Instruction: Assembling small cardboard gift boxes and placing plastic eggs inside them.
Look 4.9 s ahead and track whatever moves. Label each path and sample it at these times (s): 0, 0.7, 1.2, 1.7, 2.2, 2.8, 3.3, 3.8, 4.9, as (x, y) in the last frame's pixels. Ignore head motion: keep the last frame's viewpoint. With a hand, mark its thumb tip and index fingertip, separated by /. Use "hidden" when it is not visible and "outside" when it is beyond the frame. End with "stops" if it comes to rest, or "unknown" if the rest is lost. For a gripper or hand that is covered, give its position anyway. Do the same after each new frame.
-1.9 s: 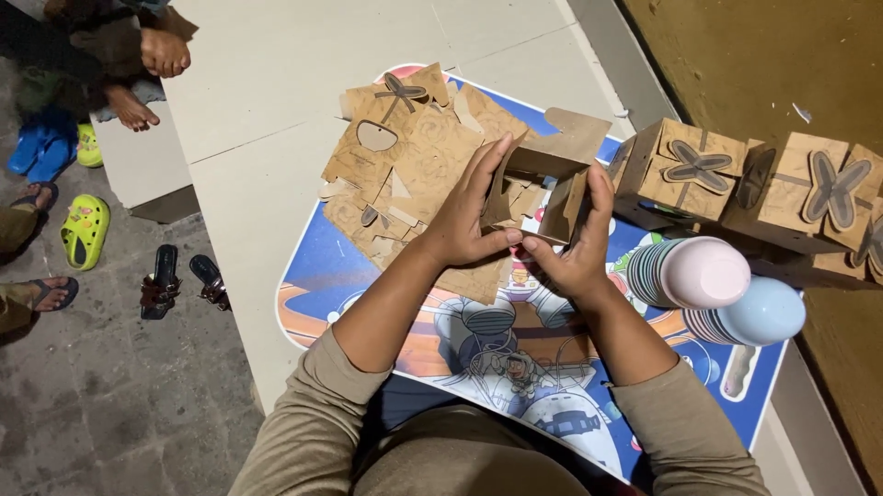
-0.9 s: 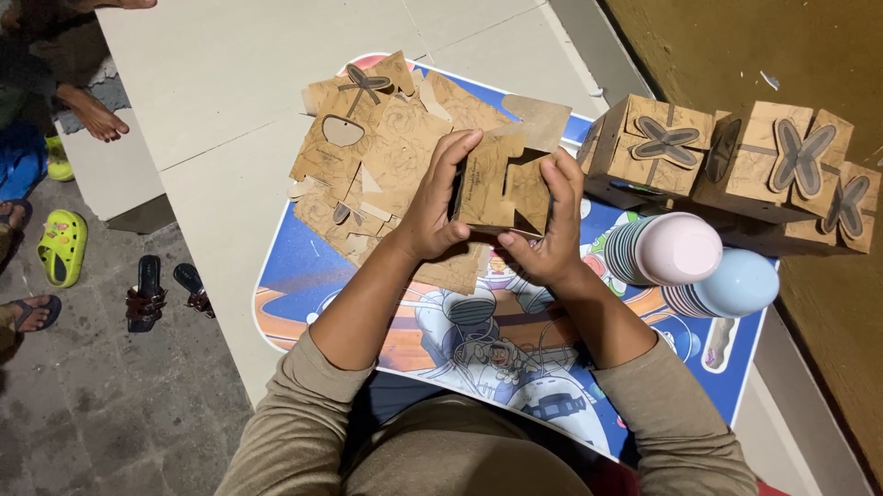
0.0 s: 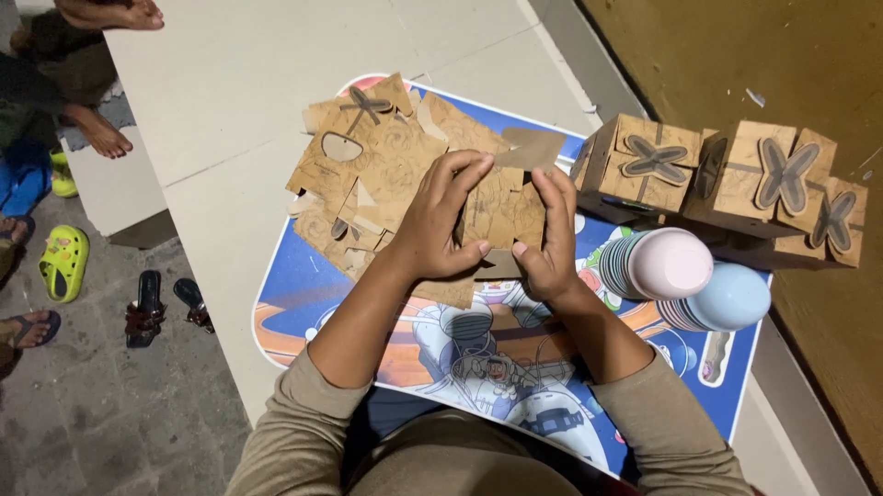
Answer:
brown cardboard gift box: (502, 207) (500, 211) (499, 208) (502, 208) (501, 209) (503, 209) (499, 204) (473, 211) (463, 176)
left hand: (490, 242)/(494, 159) (497, 245)/(502, 179) (491, 236)/(505, 174) (508, 282)/(506, 167) (499, 284)/(505, 169) (474, 241)/(489, 159) (480, 222)/(474, 143) (436, 164)/(436, 170) (411, 162)/(413, 147)
right hand: (517, 247)/(537, 173) (511, 246)/(529, 176) (513, 242)/(530, 175) (517, 246)/(540, 173) (520, 233)/(548, 165) (531, 224)/(550, 164) (523, 229)/(545, 166) (542, 223)/(542, 167) (532, 238)/(568, 163)

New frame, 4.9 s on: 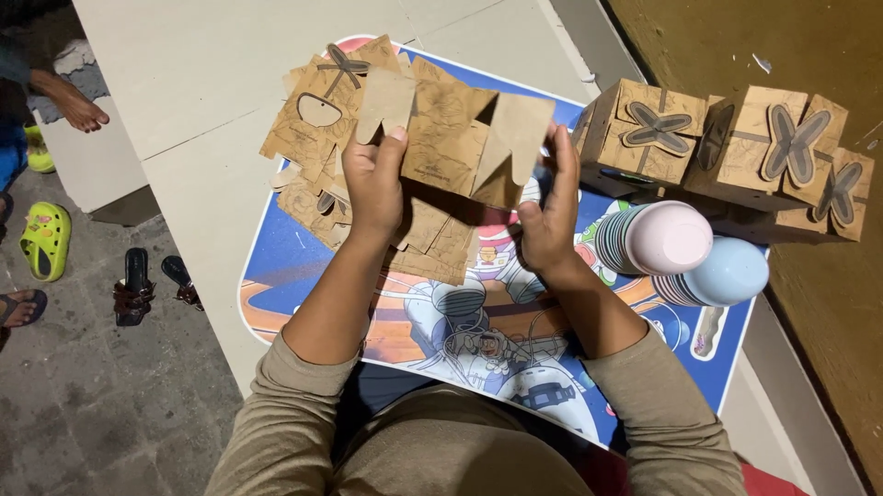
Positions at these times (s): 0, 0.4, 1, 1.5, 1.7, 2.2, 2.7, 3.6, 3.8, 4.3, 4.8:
brown cardboard gift box: (453, 145) (475, 153) (470, 160) (486, 173) (481, 176) (495, 163) (497, 154) (496, 140) (501, 143) stops
left hand: (397, 129)/(399, 113) (420, 143)/(424, 133) (418, 134)/(422, 143) (435, 154)/(433, 151) (438, 165)/(436, 155) (465, 236)/(435, 89) (475, 206)/(441, 108) (483, 180)/(466, 115) (485, 180)/(468, 114) (486, 182)/(466, 115) (492, 188)/(459, 119)
right hand: (525, 211)/(564, 130) (488, 229)/(566, 130) (523, 218)/(568, 166) (489, 276)/(545, 222) (483, 275)/(515, 223) (525, 221)/(524, 207) (510, 220)/(516, 198) (519, 201)/(526, 204) (521, 199)/(531, 208) (531, 191)/(538, 204) (537, 186)/(543, 203)

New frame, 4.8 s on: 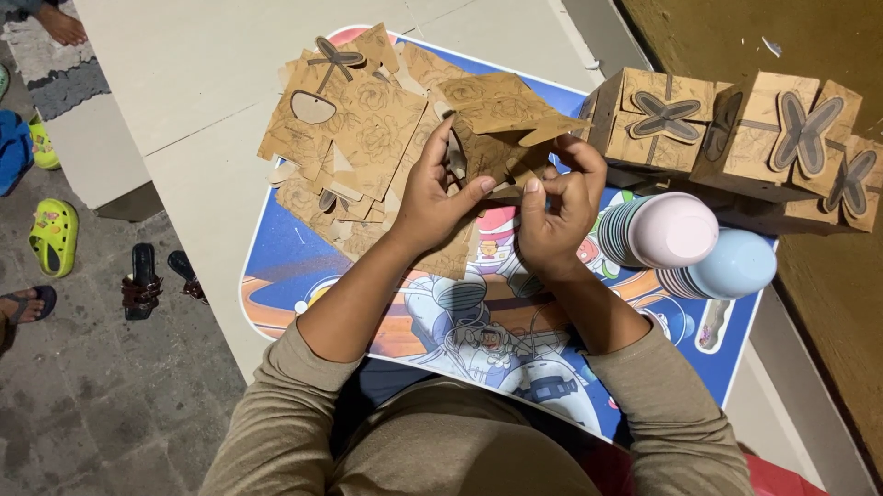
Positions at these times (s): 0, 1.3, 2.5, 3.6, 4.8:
brown cardboard gift box: (502, 135) (500, 133) (500, 141) (488, 179) (517, 140)
left hand: (491, 181)/(457, 111) (478, 179)/(457, 111) (477, 186)/(454, 111) (445, 162)/(447, 112) (512, 205)/(463, 103)
right hand: (536, 179)/(543, 196) (524, 182)/(533, 190) (505, 208)/(559, 115) (464, 228)/(576, 166) (491, 193)/(615, 169)

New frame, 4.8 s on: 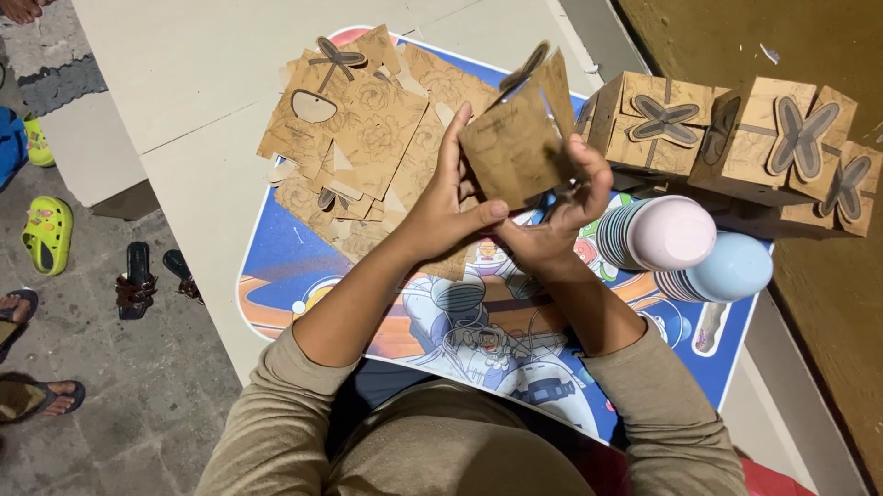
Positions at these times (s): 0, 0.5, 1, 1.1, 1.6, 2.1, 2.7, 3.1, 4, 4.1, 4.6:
brown cardboard gift box: (519, 141) (496, 146) (491, 153) (496, 153) (495, 166) (495, 177) (494, 177) (479, 155) (482, 153) (485, 158) (501, 204)
left hand: (513, 206)/(464, 103) (496, 187)/(451, 96) (477, 189)/(463, 99) (481, 198)/(462, 97) (484, 183)/(464, 97) (479, 187)/(473, 111) (476, 190)/(473, 111) (457, 169)/(446, 96) (463, 177)/(448, 96) (467, 183)/(454, 101) (473, 219)/(499, 138)
right hand: (492, 193)/(616, 171) (515, 202)/(570, 165) (516, 201)/(526, 183) (525, 195)/(525, 185) (540, 182)/(530, 171) (550, 204)/(533, 190) (530, 202)/(517, 177) (531, 209)/(514, 181) (502, 223)/(531, 167) (504, 225)/(535, 162) (551, 209)/(555, 156)

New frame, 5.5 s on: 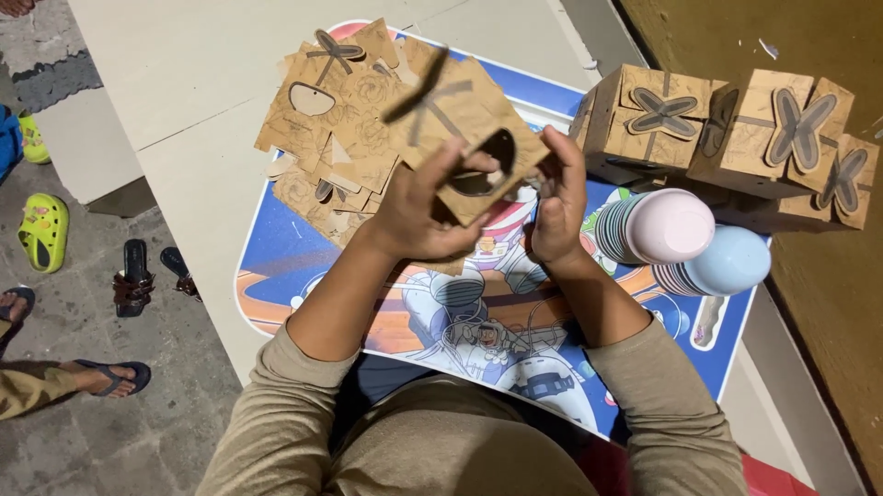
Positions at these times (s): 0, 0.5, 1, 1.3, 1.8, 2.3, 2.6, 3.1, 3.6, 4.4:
brown cardboard gift box: (466, 142) (494, 155) (521, 134) (520, 139) (497, 178) (496, 177) (490, 156) (470, 165) (478, 168) (487, 180)
left hand: (481, 216)/(460, 146) (487, 231)/(500, 157) (472, 170)/(407, 113) (457, 154)/(467, 128) (450, 152)/(437, 88) (432, 147)/(486, 146) (428, 137)/(471, 123) (433, 146)/(455, 98) (439, 144)/(478, 110) (465, 148)/(504, 148)
right hand: (556, 205)/(553, 127) (530, 191)/(545, 108) (539, 180)/(589, 100) (511, 197)/(577, 123) (526, 186)/(583, 151) (454, 239)/(541, 142) (521, 262)/(579, 165) (528, 229)/(546, 137) (530, 219)/(545, 140) (458, 254)/(546, 118)

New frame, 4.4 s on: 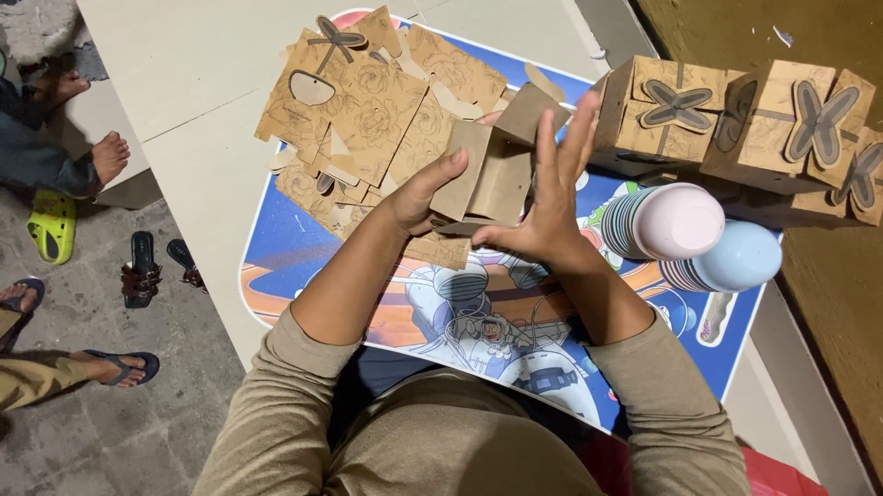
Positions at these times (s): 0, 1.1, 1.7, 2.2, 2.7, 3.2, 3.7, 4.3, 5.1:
brown cardboard gift box: (490, 172) (489, 186) (491, 188) (492, 191) (491, 189) (486, 178) (487, 181) (487, 177) (479, 173)
pink plastic egg cup: (680, 222) (680, 222) (680, 222) (680, 222) (680, 222) (680, 222) (680, 222) (680, 222) (659, 241)
left hand: (468, 139)/(508, 139) (471, 160)/(505, 130) (472, 165)/(504, 133) (473, 165)/(506, 135) (471, 164)/(504, 134) (456, 152)/(495, 134) (459, 148)/(500, 124) (459, 145)/(500, 120) (438, 120)/(498, 114)
right hand: (461, 247)/(551, 108) outside outside outside outside (576, 475)/(518, 486) (611, 487)/(599, 464) (661, 273)/(693, 198) (632, 296)/(670, 229)

